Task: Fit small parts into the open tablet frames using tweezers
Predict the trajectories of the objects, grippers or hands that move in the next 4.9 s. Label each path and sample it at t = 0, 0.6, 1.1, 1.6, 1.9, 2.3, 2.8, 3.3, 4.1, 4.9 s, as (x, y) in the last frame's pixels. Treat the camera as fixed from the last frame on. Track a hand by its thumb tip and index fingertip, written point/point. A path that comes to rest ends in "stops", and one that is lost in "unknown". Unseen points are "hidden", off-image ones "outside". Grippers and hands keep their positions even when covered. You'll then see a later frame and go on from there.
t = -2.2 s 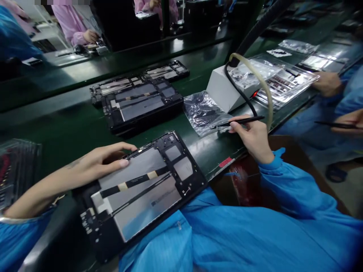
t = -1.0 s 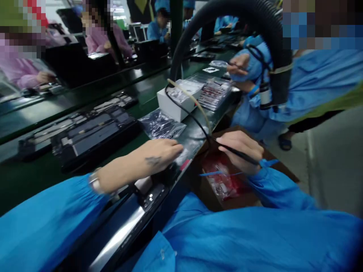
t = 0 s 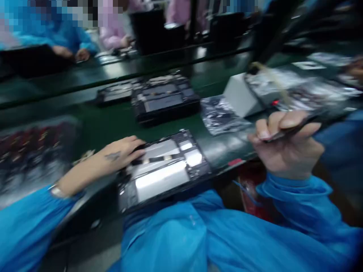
black tweezers: (292, 130) (163, 126) (160, 129) (160, 129) (161, 127) hidden hidden hidden (144, 139) (143, 133)
open black tablet frame: (167, 175) (159, 172) (157, 173) (157, 174) (158, 173) (159, 177) stops
thin black flex cable: hidden hidden hidden hidden hidden hidden hidden hidden (132, 148) (123, 135)
right hand: (311, 125)/(290, 129) (154, 134)/(156, 136) (151, 138)/(154, 140) (151, 138)/(153, 140) (152, 135)/(155, 137) unknown

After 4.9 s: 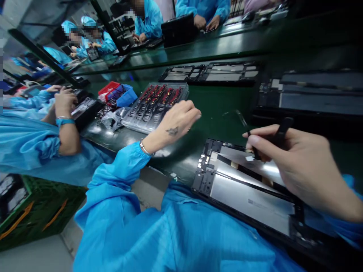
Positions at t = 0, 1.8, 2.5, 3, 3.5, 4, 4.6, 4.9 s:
black tweezers: (281, 134) hidden (300, 146) (294, 144) (326, 156) (321, 171) stops
open black tablet frame: (252, 193) (252, 193) (252, 193) (252, 193) (252, 193) (259, 187) stops
thin black flex cable: (244, 123) hidden (237, 160) (250, 136) (264, 144) (268, 163) stops
left hand: (199, 119)/(200, 119) (172, 171)/(175, 171) (216, 168)/(214, 159) (258, 135)/(248, 138) (235, 148)/(232, 149) (241, 150)/(240, 149) (245, 162)/(251, 159) (245, 162)/(248, 161)

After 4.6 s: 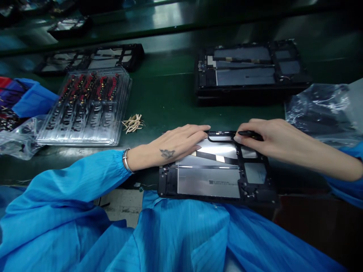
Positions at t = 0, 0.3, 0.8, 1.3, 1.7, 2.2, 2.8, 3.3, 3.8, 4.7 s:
black tweezers: (251, 134) (250, 135) (252, 131) (249, 135) (247, 136) (362, 181) (235, 224) (307, 203) outside hidden
open black tablet frame: (216, 166) (215, 166) (214, 166) (213, 167) (213, 167) (211, 164) (214, 163) (244, 143) (311, 102) hidden
thin black flex cable: (220, 141) (219, 141) (221, 139) (221, 140) (220, 140) (239, 142) (225, 135) hidden hidden hidden
left hand: (201, 147)/(205, 142) (201, 147)/(204, 144) (201, 145)/(205, 142) (200, 146)/(210, 138) (199, 144)/(209, 138) (215, 140)/(224, 136) (218, 128)/(216, 130) (229, 103)/(226, 102) (248, 106)/(205, 133) (224, 96)/(209, 91)
right hand: (234, 137)/(235, 139) (232, 137)/(234, 139) (231, 136)/(237, 140) (233, 138)/(239, 142) (233, 138)/(238, 142) (295, 150)/(254, 152) (212, 207)/(204, 184) unknown

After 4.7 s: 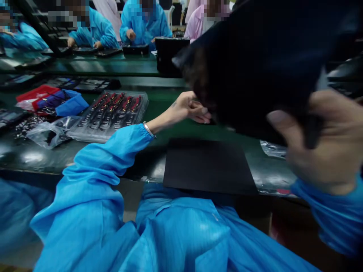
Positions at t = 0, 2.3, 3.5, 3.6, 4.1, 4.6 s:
black tweezers: (312, 132) (315, 159) (303, 152) (267, 147) (225, 189) (233, 176)
open black tablet frame: (267, 64) (273, 90) (258, 76) (204, 136) (212, 169) (193, 150)
thin black flex cable: hidden hidden hidden hidden (216, 150) (206, 131)
left hand: (215, 112)/(206, 110) (215, 121)/(200, 120) (210, 121)/(204, 118) (207, 123)/(203, 119) (170, 142)/(171, 140) (158, 138)/(148, 117)
right hand: (259, 121)/(262, 111) (271, 145)/(278, 122) (277, 138)/(276, 112) (255, 157)/(252, 130) (219, 193)/(207, 184) (208, 188)/(205, 174)

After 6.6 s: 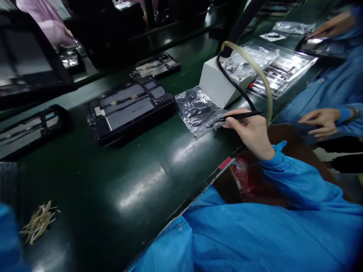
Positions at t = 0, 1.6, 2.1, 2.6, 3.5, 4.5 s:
black tweezers: (239, 116) outside (330, 157) (148, 148) (131, 152) (129, 152)
open black tablet frame: (129, 104) (129, 104) (129, 104) (159, 181) (153, 204) (141, 216)
right hand: (226, 118)/(225, 117) outside unknown

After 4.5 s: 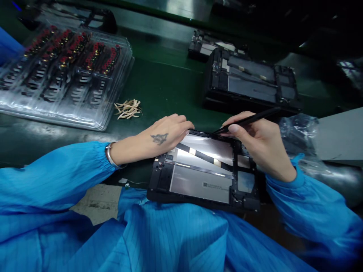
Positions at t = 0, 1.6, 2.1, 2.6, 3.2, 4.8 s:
black tweezers: (248, 121) hidden hidden hidden (242, 119) (256, 119)
open black tablet frame: (204, 171) (208, 178) stops
thin black flex cable: hidden hidden hidden hidden (219, 125) (215, 115)
left hand: (187, 132)/(190, 133) (78, 34)/(87, 38) (96, 48)/(98, 49) (136, 51)/(150, 60) (220, 135)/(216, 127) (205, 130)/(190, 136)

